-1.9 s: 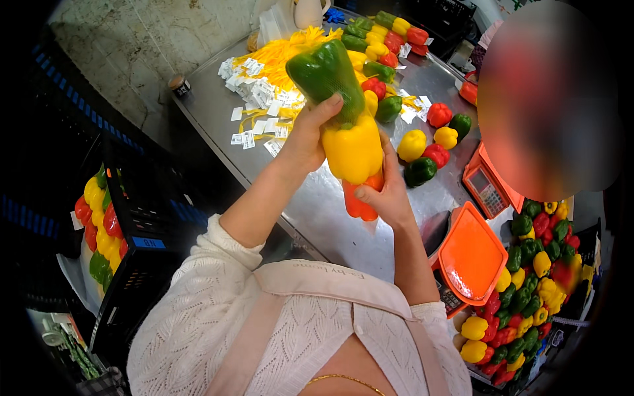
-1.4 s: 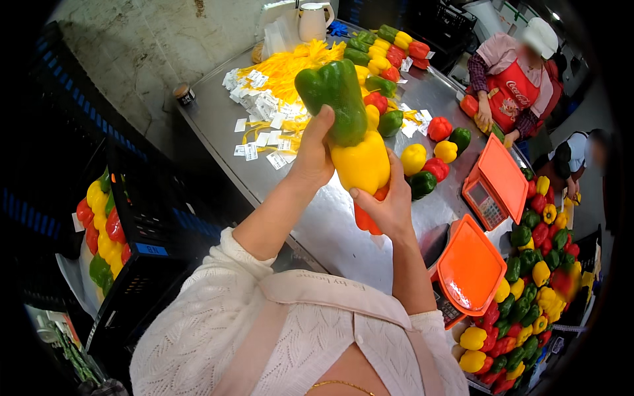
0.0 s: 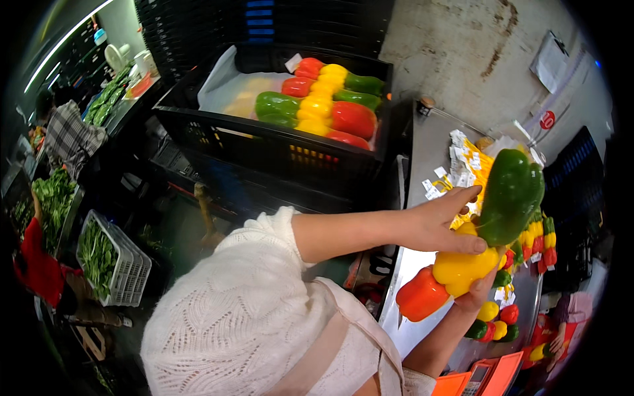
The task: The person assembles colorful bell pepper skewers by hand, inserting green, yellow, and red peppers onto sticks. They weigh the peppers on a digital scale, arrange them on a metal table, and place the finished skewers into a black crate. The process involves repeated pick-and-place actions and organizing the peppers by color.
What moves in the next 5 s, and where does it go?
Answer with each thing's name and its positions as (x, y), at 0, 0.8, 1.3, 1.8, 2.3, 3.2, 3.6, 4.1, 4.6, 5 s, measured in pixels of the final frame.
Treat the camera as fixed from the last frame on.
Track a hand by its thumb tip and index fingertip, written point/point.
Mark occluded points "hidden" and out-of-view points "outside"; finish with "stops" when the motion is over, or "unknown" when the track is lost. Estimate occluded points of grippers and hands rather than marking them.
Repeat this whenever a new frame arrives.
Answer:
wrapped green, yellow and orange-red pepper pack: (466, 261) (293, 11) (257, 62) (262, 72) (270, 80) (268, 75) (265, 80) (270, 74) (272, 76) (267, 79)
left hand: (475, 251)/(483, 189) (201, 101)/(201, 88) (206, 108)/(206, 91) (208, 117)/(210, 97) (207, 119)/(208, 99) (293, 90)/(307, 73) (297, 87)/(305, 74) (256, 85)/(271, 60) (254, 86)/(268, 60) (220, 124)/(228, 112)
right hand: (478, 284)/(493, 231) (285, 3)/outside (263, 73)/(243, 53) (261, 83)/(249, 65) (294, 88)/(289, 62) (315, 85)/(310, 59) (315, 86)/(305, 64) (291, 87)/(285, 75) (310, 56)/(306, 39) (410, 114)/(420, 99)

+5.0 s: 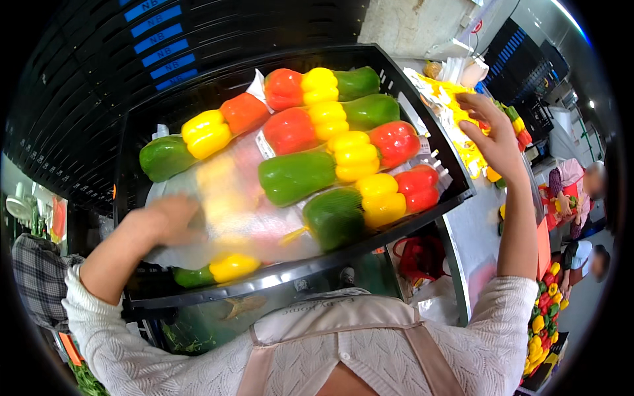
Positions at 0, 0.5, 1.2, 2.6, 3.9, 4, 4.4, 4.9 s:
left hand: (202, 234)/(193, 207) (209, 190)/(193, 172) (259, 80)/(244, 77) (502, 109)/(495, 92) (503, 143)/(503, 139) (509, 151)/(508, 147) (516, 157)/(516, 154) (519, 166)/(521, 165)
right hand: (465, 126)/(461, 100) (482, 235)/(482, 228) (465, 270)/(466, 267) (458, 271)/(459, 270) (473, 235)/(477, 230) stops

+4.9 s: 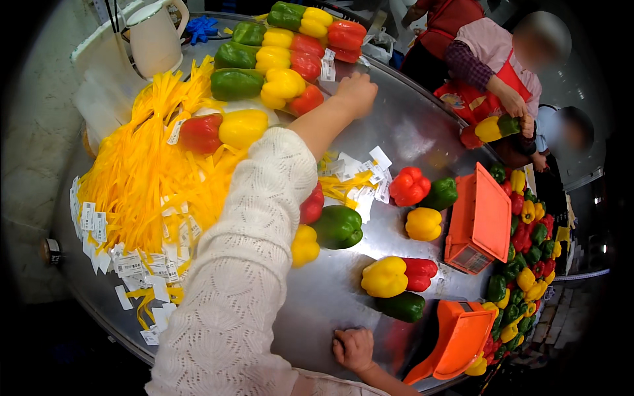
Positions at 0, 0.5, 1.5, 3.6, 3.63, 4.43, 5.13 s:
wrapped green, yellow and red pepper pack: (272, 59) (272, 58) (283, 69) hidden hidden hidden hidden
left hand: (364, 98)/(367, 90) (292, 57)/(282, 42) (293, 82)/(294, 58) unknown
right hand: (336, 342)/(337, 335) (335, 344)/(337, 336) (338, 342)/(339, 334) (328, 328)/(327, 315) (328, 330)/(326, 317) (331, 332)/(330, 319) (330, 339)/(331, 326)

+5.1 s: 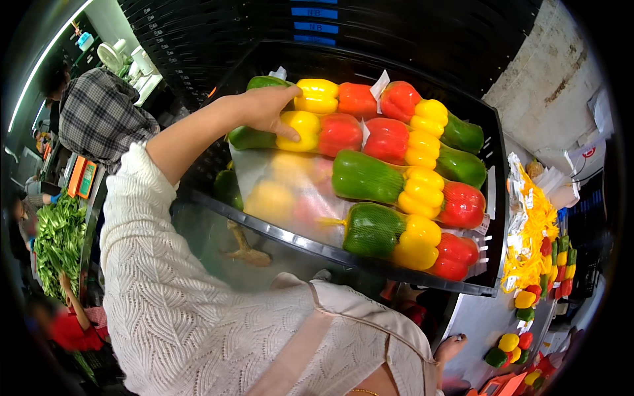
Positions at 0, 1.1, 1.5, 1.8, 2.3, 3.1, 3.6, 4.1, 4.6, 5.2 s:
wrapped green, yellow and red pepper pack: (298, 132) (297, 116) (265, 103) hidden hidden hidden hidden hidden hidden hidden
wrapped green, yellow and red pepper pack: (570, 271) (570, 271) (570, 271) (570, 271) (570, 271) (570, 271) (570, 271) (571, 271) (568, 276) (550, 292)
left hand: (291, 141)/(299, 96) (283, 130)/(301, 101) (258, 118)/(269, 85) (420, 95)/(441, 74) (552, 290)/(565, 279) (548, 284)/(550, 278) (551, 292)/(553, 290) (558, 298)/(569, 289) (547, 298)/(551, 295) (543, 296)/(554, 297)
right hand: (457, 339)/(463, 336) (454, 338)/(460, 335) (448, 329)/(449, 327) (445, 327)/(449, 324) (462, 340)/(468, 335) (467, 344)/(472, 343) stops

